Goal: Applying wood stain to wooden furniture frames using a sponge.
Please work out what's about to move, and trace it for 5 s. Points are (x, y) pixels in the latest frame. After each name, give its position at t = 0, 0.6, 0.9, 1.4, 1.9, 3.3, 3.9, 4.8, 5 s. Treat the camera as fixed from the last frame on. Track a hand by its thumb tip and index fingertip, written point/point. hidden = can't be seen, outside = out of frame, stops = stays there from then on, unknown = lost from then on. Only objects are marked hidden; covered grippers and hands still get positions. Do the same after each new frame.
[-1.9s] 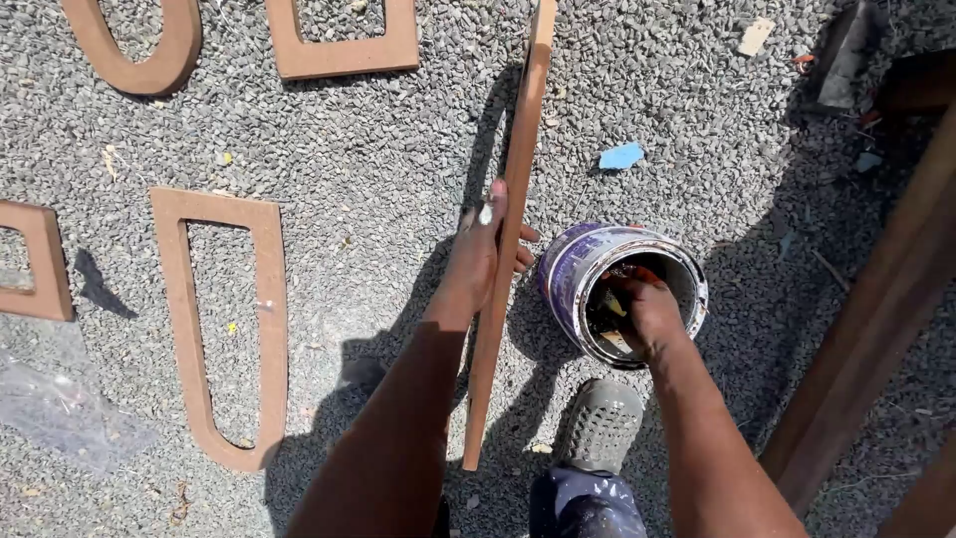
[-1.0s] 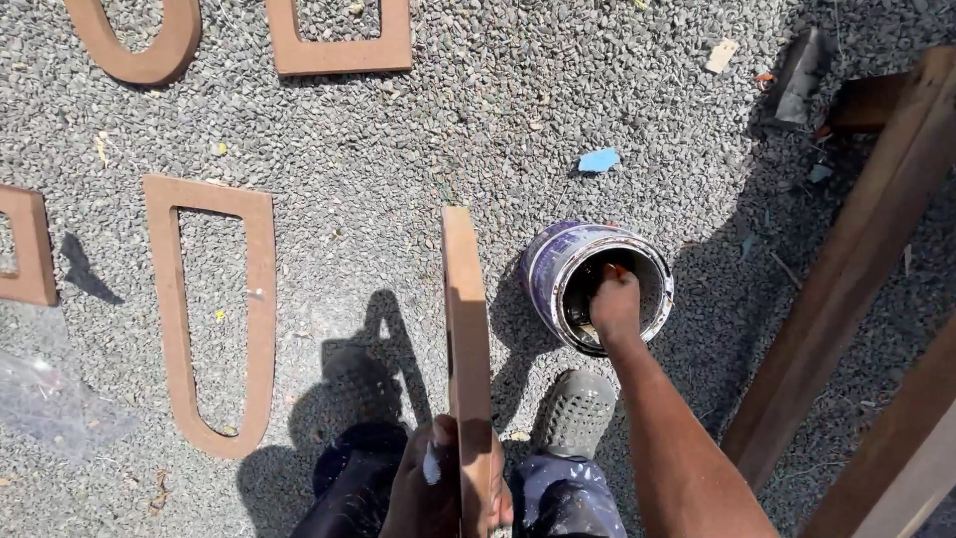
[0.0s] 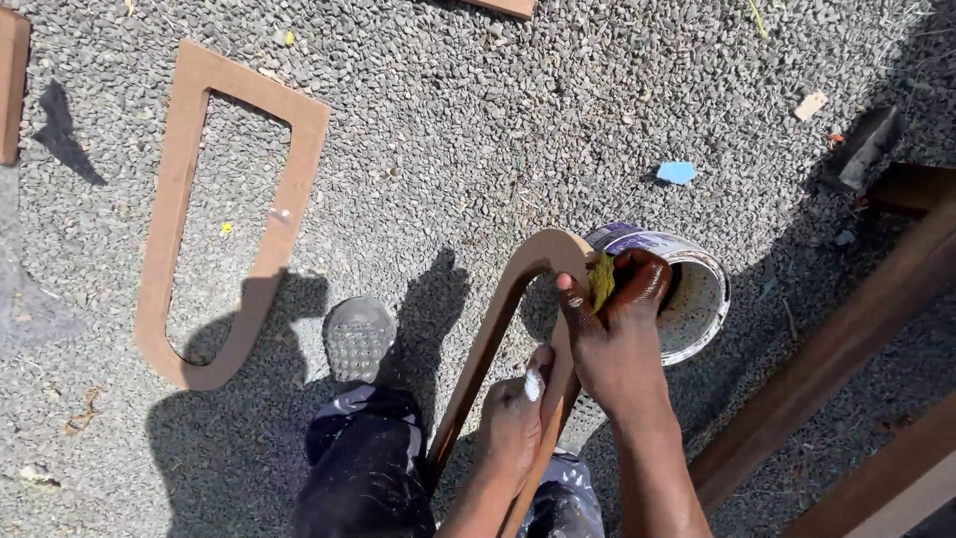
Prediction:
arched wooden frame: (505, 403) (494, 423) (505, 420) (516, 410) (501, 408) (532, 398) (526, 423) (506, 410) (507, 414)
stained yellow sponge: (602, 279) (539, 237) (543, 277) (552, 365) (565, 494) hidden (661, 397) (580, 433) (590, 412)
left hand: (545, 374)/(548, 402) (529, 387)/(537, 399) (530, 416)/(546, 432) (552, 374)/(556, 412) (537, 365)/(532, 415) (576, 398)/(557, 434) (557, 371)/(565, 406) (554, 376)/(563, 399) (560, 366)/(583, 386)
right hand: (565, 278)/(582, 293) (528, 240)/(536, 210) (540, 385)/(560, 321) (621, 214)/(620, 188) (559, 505)/(532, 492) (684, 300)/(673, 293) (678, 364)/(655, 350) (585, 408)/(628, 371) (571, 393)/(626, 375)

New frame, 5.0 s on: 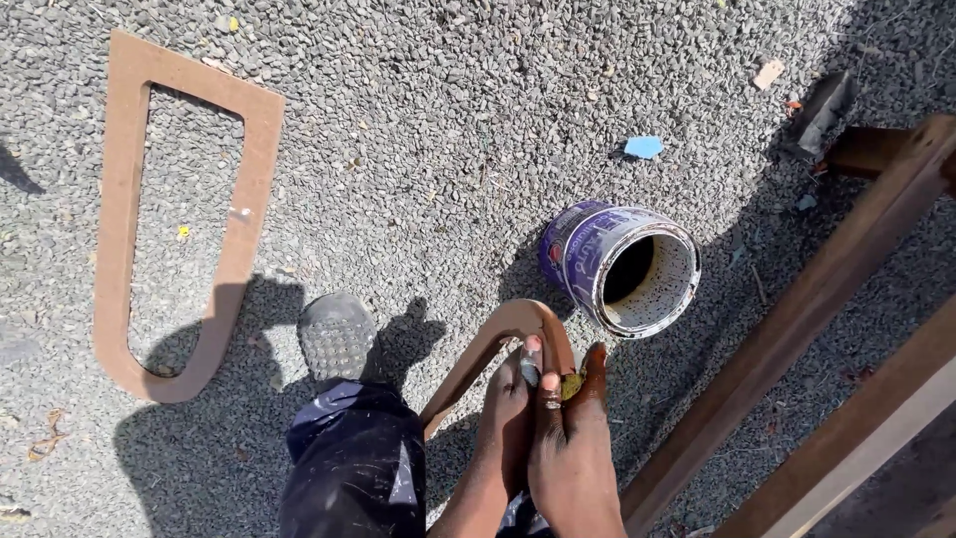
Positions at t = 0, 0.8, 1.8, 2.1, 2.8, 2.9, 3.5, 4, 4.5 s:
arched wooden frame: (490, 396) (513, 426) (597, 329) (624, 347) (789, 78) (774, 86) (758, 198) (663, 133) (627, 228)
stained yellow sponge: (571, 386) hidden hidden (680, 297) hidden hidden hidden hidden hidden
left hand: (539, 344)/(564, 362) (543, 378)/(547, 390) (652, 485)/(683, 495) outside/(716, 535) (816, 290)/(718, 304) (810, 245)/(710, 310) (782, 412)/(691, 479) (701, 330)/(626, 373) (750, 351)/(700, 448)
right hand: (550, 368)/(604, 347) (562, 369)/(557, 378) unknown

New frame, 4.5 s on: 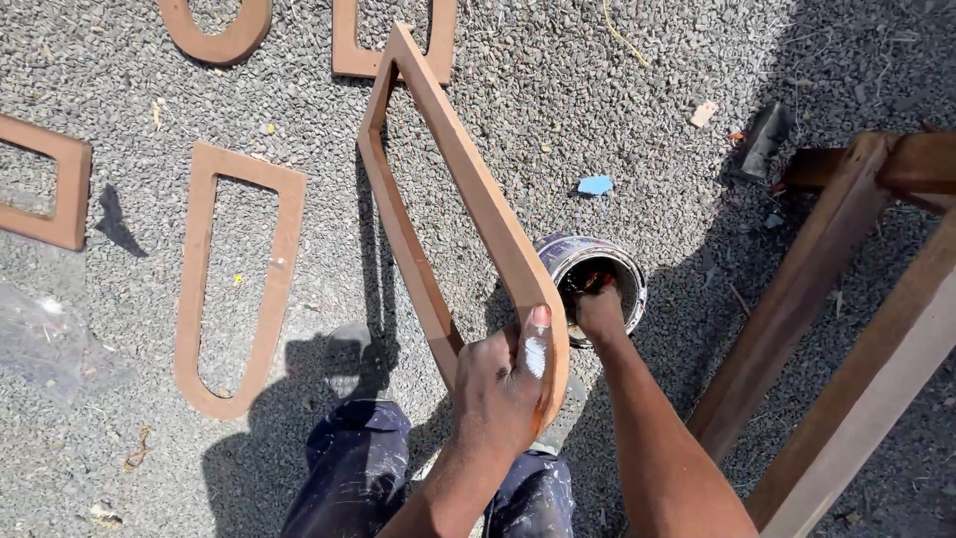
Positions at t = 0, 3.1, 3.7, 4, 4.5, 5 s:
arched wooden frame: (460, 239) (409, 245) (405, 231) (406, 239) (418, 250) (411, 262)
stained yellow sponge: hidden (541, 165) (542, 239) (523, 338) (543, 380) (562, 350)
left hand: (542, 311)/(530, 384) (525, 319)/(500, 354) (506, 274)/(496, 334) (503, 308)/(500, 333) (511, 307)/(507, 326) (511, 289)/(504, 350)
right hand: (583, 297)/(581, 299) (547, 157)/(538, 150) (513, 247)/(550, 192) (502, 341)/(541, 300) (525, 370)/(551, 334) (557, 341)/(572, 312)

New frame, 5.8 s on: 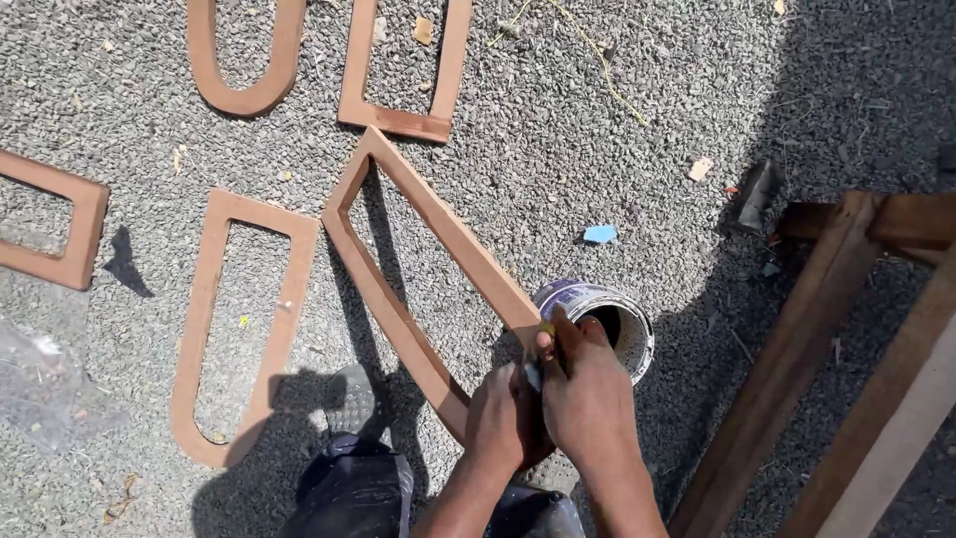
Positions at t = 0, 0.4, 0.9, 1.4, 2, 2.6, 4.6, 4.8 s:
arched wooden frame: (441, 291) (434, 290) (420, 304) (514, 254) (513, 278) (546, 289) hidden hidden
stained yellow sponge: (547, 330) (562, 353) (592, 413) (519, 278) (501, 419) (613, 346) hidden hidden
arched wooden frame: (245, 45) (245, 45) (245, 45) (245, 45) (245, 45) (245, 45) outside outside
left hand: (515, 379)/(515, 394) (535, 398)/(513, 356) (464, 365)/(477, 361) (526, 421)/(539, 410) (499, 369)/(511, 367) (535, 414)/(557, 438) (123, 60)/(121, 51) (229, 48)/(240, 20)
right hand: (539, 335)/(548, 306) (550, 374)/(560, 365) (574, 436)/(606, 414) (517, 304)/(538, 309) (495, 423)/(507, 421) (639, 338)/(630, 321) unknown

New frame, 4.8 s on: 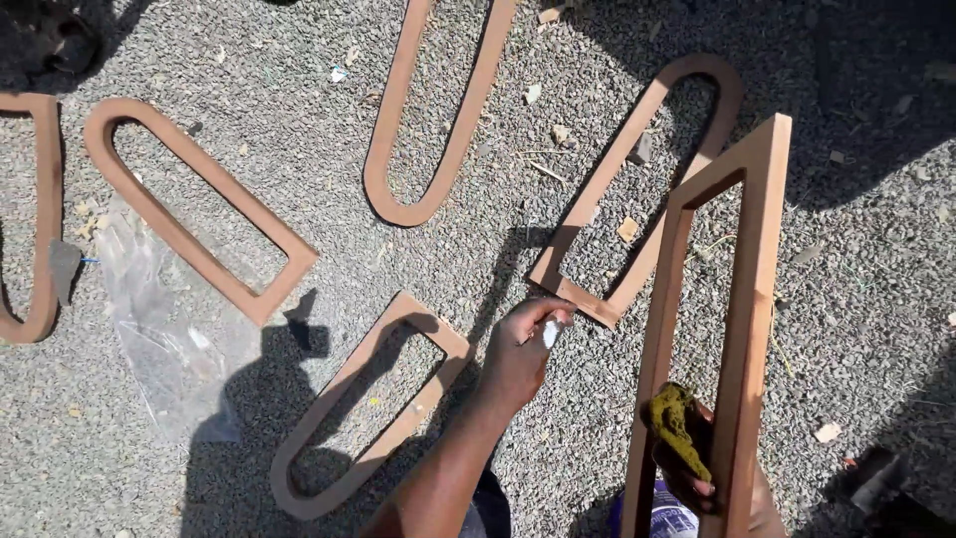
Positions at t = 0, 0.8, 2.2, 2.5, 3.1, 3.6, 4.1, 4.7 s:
left hand: (554, 321)/(571, 305) outside outside outside outside outside outside outside

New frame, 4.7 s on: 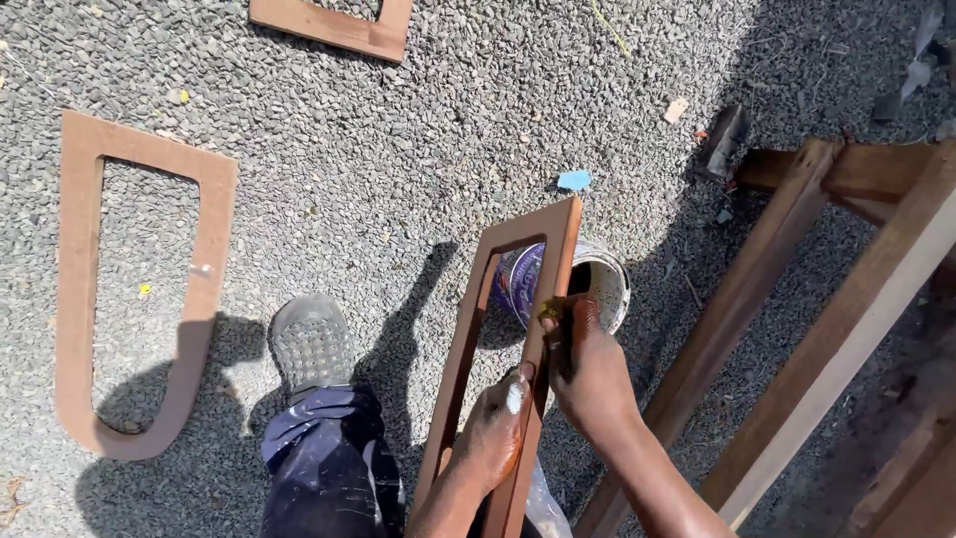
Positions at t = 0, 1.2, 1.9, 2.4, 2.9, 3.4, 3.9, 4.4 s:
arched wooden frame: (496, 374) (516, 357) (515, 323) (489, 291) (500, 284) (531, 268) (542, 235) (496, 248)
stained yellow sponge: (550, 311) hidden (623, 209) hidden hidden hidden (568, 279) (569, 298)
left hand: (526, 370)/(508, 414) (528, 354)/(503, 405) (517, 340)/(509, 344) (555, 347)/(540, 332) (528, 303)/(505, 300) (554, 296)/(542, 284) (553, 307)/(548, 295) (530, 324)/(506, 321)
right hand: (556, 309)/(561, 305) (587, 217)/(593, 222) (635, 193)/(629, 204) (539, 285)/(536, 294) (570, 293)/(566, 289) (580, 274)/(578, 281) (571, 302)/(574, 293) (573, 304)/(573, 285)

